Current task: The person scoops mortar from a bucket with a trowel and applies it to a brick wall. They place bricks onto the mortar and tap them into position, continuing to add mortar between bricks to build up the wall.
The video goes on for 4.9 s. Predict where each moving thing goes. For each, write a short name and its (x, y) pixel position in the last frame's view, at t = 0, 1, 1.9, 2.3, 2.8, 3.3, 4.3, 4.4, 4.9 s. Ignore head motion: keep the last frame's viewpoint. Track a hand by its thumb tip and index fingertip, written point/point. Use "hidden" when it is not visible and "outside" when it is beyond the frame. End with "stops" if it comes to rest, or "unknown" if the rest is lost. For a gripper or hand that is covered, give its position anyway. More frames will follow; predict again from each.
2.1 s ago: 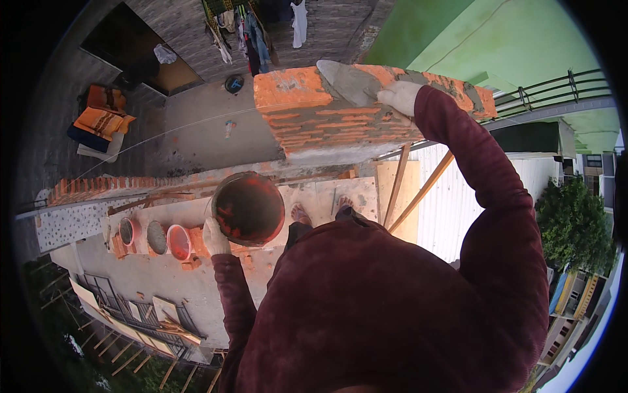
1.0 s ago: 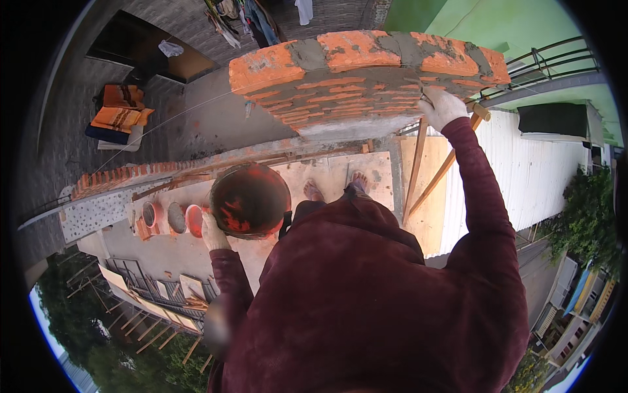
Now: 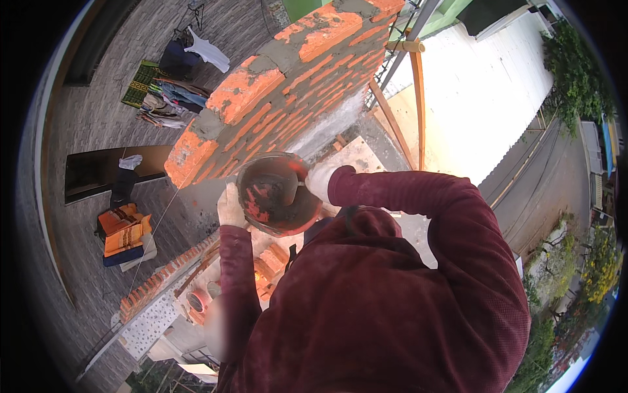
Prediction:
red mortar bucket: (279, 194) (309, 170) (282, 179) (266, 217) (276, 206) (272, 207) (244, 239) (242, 244) (229, 250)
steel trowel with wooden handle: (289, 180) (325, 190) (410, 60) (410, 26) outside outside (352, 45) (319, 64) (281, 87)
left hand: (229, 185)/(243, 185) (267, 134)/(269, 143) (232, 189)/(244, 185) (225, 233)/(234, 227) (234, 229)/(242, 226) (232, 229)/(240, 225) (202, 254)/(213, 249) (201, 256)/(211, 251) (196, 264)/(201, 260)
right hand: (320, 187)/(317, 181) (356, 177)/(349, 173) (438, 90)/(434, 78) (440, 44)/(438, 41) (461, 12)/(463, 12) (465, 4)/(473, 9) (352, 63)/(331, 64) (321, 87)/(300, 93) (277, 107)/(261, 121)

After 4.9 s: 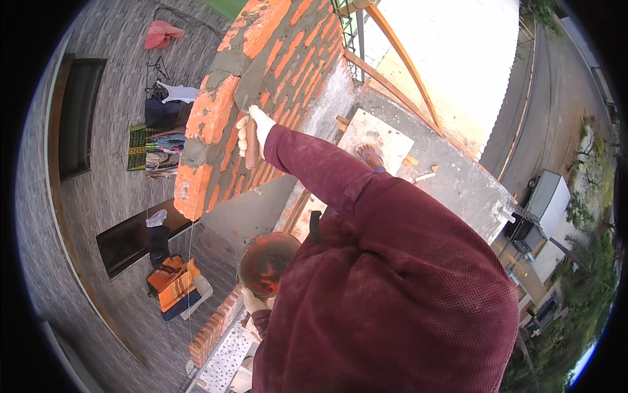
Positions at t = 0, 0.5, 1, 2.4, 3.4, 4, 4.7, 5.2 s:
red mortar bucket: (269, 263) (267, 265) (294, 280) (282, 225) (275, 228) (299, 235) (319, 279) (320, 281)
steel trowel with wooden handle: (248, 90) (234, 142) (279, 179) (282, 197) (305, 226) (296, 100) (284, 82) (288, 63)
left hand: (240, 287)/(245, 282) (238, 290)/(245, 283) (274, 311)/(279, 304) (240, 248)/(250, 243) (248, 255)/(237, 250) (276, 281)/(285, 269) (303, 330)/(307, 321) (301, 330)/(302, 323)
right hand: (253, 109)/(243, 128) (238, 167)/(235, 186) (295, 176)/(287, 169) (302, 173)/(297, 166) (323, 193)/(308, 196) (335, 100)/(320, 92) (307, 82)/(310, 83) (308, 56)/(310, 58)

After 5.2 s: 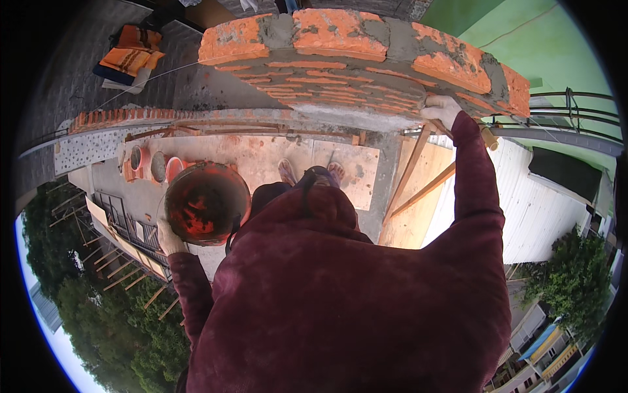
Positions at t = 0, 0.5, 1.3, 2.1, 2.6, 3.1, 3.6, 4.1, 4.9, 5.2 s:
red mortar bucket: (208, 203) (220, 202) (236, 209) (233, 212) (213, 175) (205, 177) (227, 159) (211, 197) (209, 207) (215, 203)
steel trowel with wooden handle: (409, 90) (401, 84) (365, 66) (377, 70) (243, 171) (238, 180) (262, 164) (329, 100) (361, 94) (376, 110)
left hand: (158, 220)/(164, 214) (175, 216)/(185, 211) (204, 230)/(213, 222) (206, 229)/(216, 226) (169, 170)/(182, 165) (168, 162)/(170, 156) (178, 173)/(192, 173) (164, 212)/(177, 209) (158, 227)/(163, 219) (168, 221)/(181, 219)
right hand: (423, 111)/(420, 111) (423, 111)/(428, 109) (379, 84)/(394, 83) (402, 85)/(416, 78) (274, 145)/(258, 140) (263, 155)/(250, 153) (300, 177)/(291, 159) (342, 133)/(345, 120) (379, 114)/(377, 112) (392, 136)/(398, 132)

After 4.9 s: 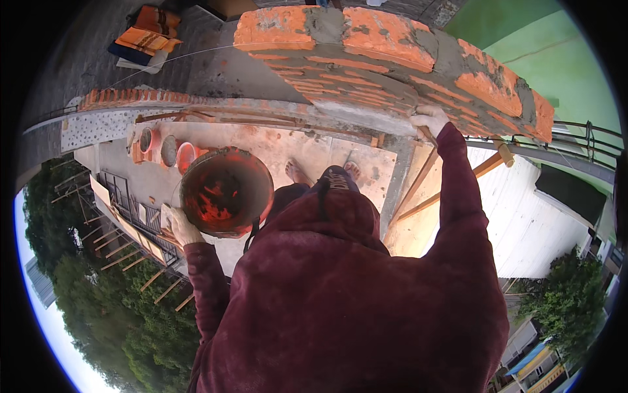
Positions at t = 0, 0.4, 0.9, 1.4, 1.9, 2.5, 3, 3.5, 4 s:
red mortar bucket: (227, 193) (234, 189) (249, 171) (255, 153) (246, 156) (255, 165) (262, 157) (272, 155) (265, 183)
steel trowel with wooden handle: (395, 96) (410, 114) (392, 83) (302, 138) (265, 160) (274, 176) (275, 176) (344, 143) (370, 110)
left hand: (171, 210)/(176, 202) (183, 205)/(196, 203) (204, 180)/(217, 175) (213, 145)/(225, 143) (199, 143)/(212, 139) (209, 142)/(220, 139) (212, 151)/(225, 151) (234, 167)/(245, 165) (230, 194)/(241, 198)
right hand: (411, 118)/(408, 115) (423, 142)/(428, 138) (404, 103)/(415, 100) (332, 152)/(340, 140) (302, 169)/(298, 156) (297, 171)/(296, 165) (310, 183)/(302, 172) (360, 168)/(360, 158) (372, 136)/(375, 132)

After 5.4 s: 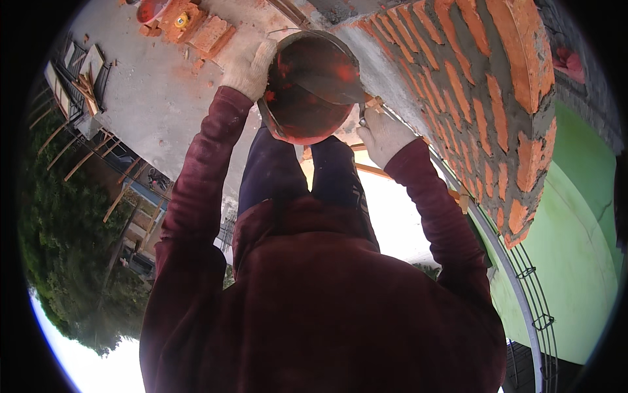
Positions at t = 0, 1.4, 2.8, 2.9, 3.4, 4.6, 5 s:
red mortar bucket: (309, 87) (293, 103) (318, 72) (321, 72) stops
steel trowel with wooden handle: (335, 88) (293, 134) (398, 66) (401, 70) (425, 100) (423, 80) (399, 61)
left hand: (270, 43)/(270, 51) (261, 27)/(279, 9) (290, 60)/(289, 71) (292, 61)/(291, 71) (296, 63)/(294, 68) (306, 67)/(305, 71) (308, 67)/(307, 71)
right hand: (361, 129)/(372, 124) (369, 137)/(359, 118) (382, 92)/(382, 91) (389, 91)/(389, 94) (409, 119)/(409, 118) (408, 102)/(411, 103) (389, 83)/(395, 85)

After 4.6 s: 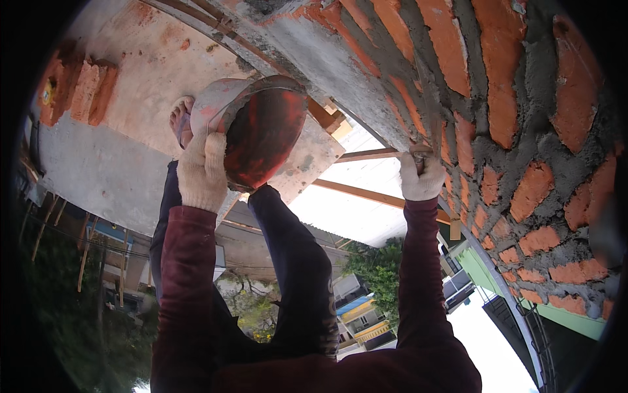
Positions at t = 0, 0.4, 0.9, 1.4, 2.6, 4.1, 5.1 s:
red mortar bucket: (255, 133) (254, 129) (254, 124) (251, 122) outside outside (85, 349)
steel trowel with wooden handle: (430, 113) (386, 76) (400, 51) (391, 58) outside outside (477, 143)
right hand: (406, 153)/(410, 153) (372, 119)/(380, 119) (393, 105)/(394, 110) (382, 114)/(390, 121) outside (390, 391)/(403, 388) (449, 197)/(443, 180)

